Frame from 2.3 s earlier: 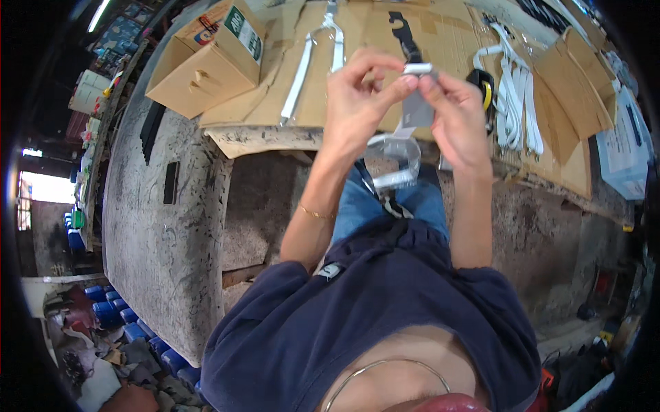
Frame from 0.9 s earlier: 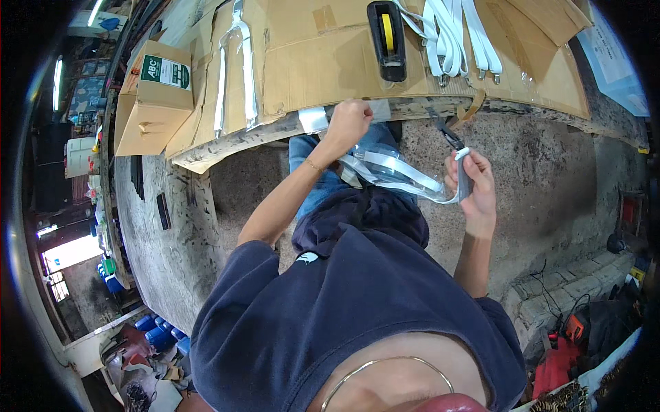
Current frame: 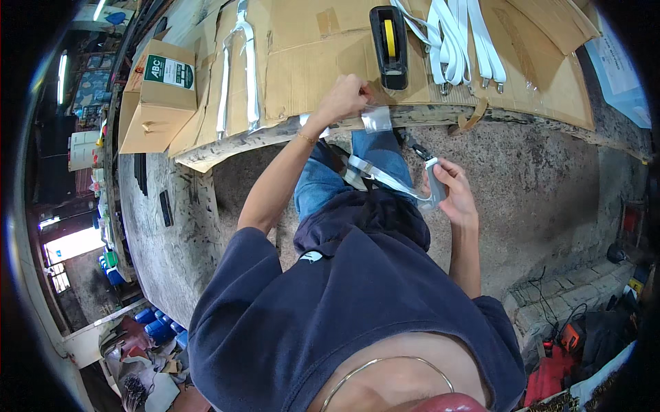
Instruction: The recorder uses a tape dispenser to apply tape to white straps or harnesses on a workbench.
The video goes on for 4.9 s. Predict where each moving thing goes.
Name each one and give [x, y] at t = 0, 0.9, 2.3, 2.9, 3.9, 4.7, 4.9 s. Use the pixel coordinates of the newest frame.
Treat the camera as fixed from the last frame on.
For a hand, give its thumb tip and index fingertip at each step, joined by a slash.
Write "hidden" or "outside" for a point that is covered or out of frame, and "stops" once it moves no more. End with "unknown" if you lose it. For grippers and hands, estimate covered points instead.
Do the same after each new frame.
white suspenders with grey card and black hook: [435, 185] [398, 187] [349, 196] stops
small clear plastic bag: hidden [231, 108] [297, 127] [303, 130] [299, 136] [302, 144] [302, 145]
left hand: [368, 97]/[367, 95] [229, 107]/[225, 98] [309, 141]/[309, 145] [307, 147]/[309, 148] [303, 145]/[310, 149] [301, 144]/[297, 159] [301, 144]/[300, 159]
right hand: [438, 166]/[429, 169] [395, 171]/[384, 168] [344, 189]/[340, 183] stops

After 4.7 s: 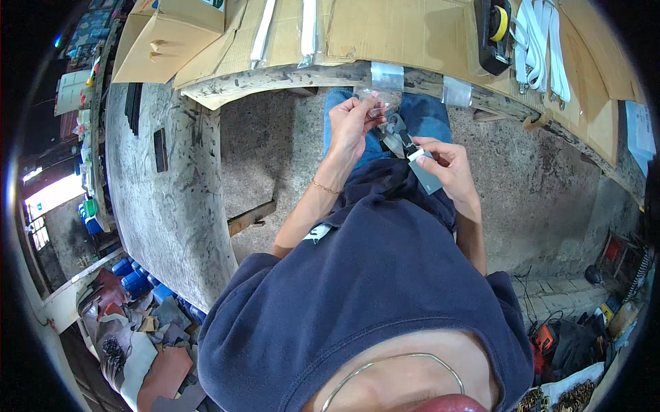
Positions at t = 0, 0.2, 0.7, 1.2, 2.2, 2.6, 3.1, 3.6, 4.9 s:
white suspenders with grey card and black hook: [424, 172] [424, 168] [422, 160] [417, 142] [416, 126] [405, 110] [404, 103] [409, 102] [437, 92]
small clear plastic bag: [375, 95] [376, 96] [380, 97] [394, 95] [391, 93] [393, 86] [386, 80] [394, 72] [432, 65]
left hand: [373, 93]/[365, 109] [375, 94]/[369, 111] [390, 102]/[389, 103] [410, 121]/[409, 125] [411, 121]/[411, 126] [411, 120]/[412, 122] [407, 110]/[406, 112] [414, 122]/[413, 122] [428, 99]/[427, 106]
right hand: [419, 161]/[413, 152] [419, 157]/[414, 147] [415, 150]/[410, 139] [415, 129]/[428, 127] [422, 144]/[426, 136] [423, 142]/[428, 129] [423, 134]/[425, 121] [423, 118]/[419, 113] [444, 106]/[438, 103]

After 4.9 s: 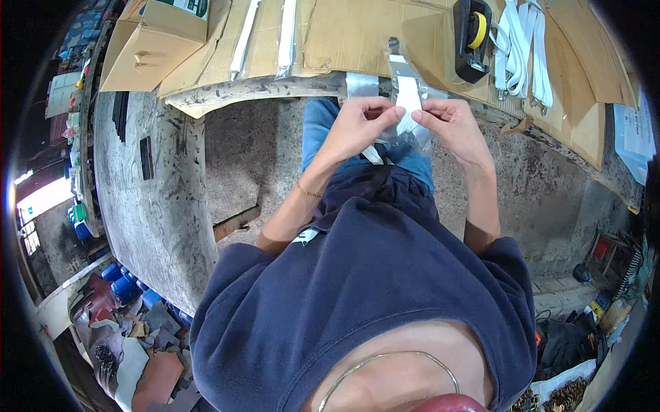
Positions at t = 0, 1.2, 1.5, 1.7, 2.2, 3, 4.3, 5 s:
white suspenders with grey card and black hook: [408, 103] [406, 95] [410, 97] [410, 97] [409, 94] [409, 97] [410, 101] outside
small clear plastic bag: [404, 75] [395, 61] [397, 61] [396, 61] [391, 58] [388, 61] [401, 68] hidden
left hand: [399, 111]/[399, 117] [402, 112]/[402, 116] [405, 113]/[405, 118] [406, 114]/[405, 118] [407, 108]/[408, 111] [407, 108]/[409, 111] [408, 114]/[405, 114] [293, 36]/[281, 16]
right hand: [415, 116]/[409, 114] [487, 58]/[484, 60] [481, 78]/[486, 74] [477, 82]/[485, 75] [463, 99]/[471, 84] [426, 104]/[419, 104] [436, 88]/[420, 85] unknown

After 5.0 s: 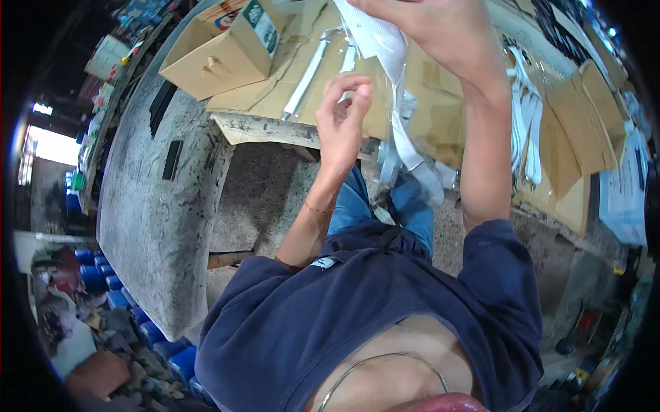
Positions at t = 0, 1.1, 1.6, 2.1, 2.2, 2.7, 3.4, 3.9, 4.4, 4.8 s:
white suspenders with grey card and black hook: [387, 51] [391, 131] [407, 156] [411, 158] [412, 158] [415, 161] stops
small clear plastic bag: hidden [376, 110] [395, 140] [398, 143] [399, 143] [402, 148] hidden hidden hidden hidden
left hand: [375, 97]/[367, 80] [388, 141]/[394, 140] [402, 159]/[407, 157] [406, 158]/[410, 163] [406, 159]/[410, 166] [411, 162]/[413, 169] [410, 164]/[413, 169] [408, 167]/[413, 169] [413, 164]/[416, 172] [418, 166]/[422, 167]
right hand: outside [428, 131]/[424, 128] [489, 147]/[486, 151] [490, 145]/[488, 146] [488, 153]/[490, 151] [483, 162]/[486, 154] [480, 172]/[483, 154] [463, 168]/[461, 166] [426, 163]/[422, 163] [425, 163]/[424, 162]

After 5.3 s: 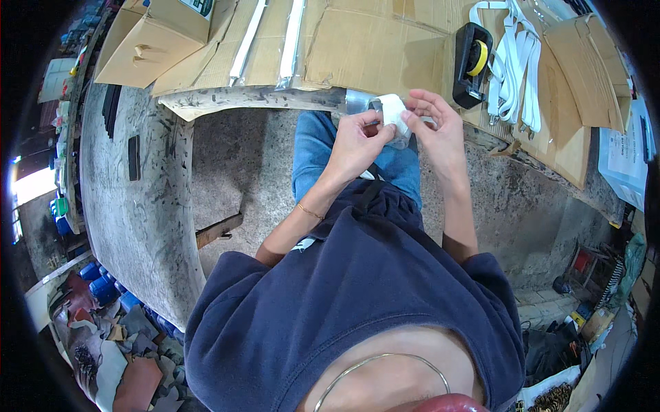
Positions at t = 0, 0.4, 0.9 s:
white suspenders with grey card and black hook: [394, 116] [397, 113] [380, 109]
right hand: [403, 115]/[412, 94] [403, 120]/[407, 89] [391, 88]/[385, 67]

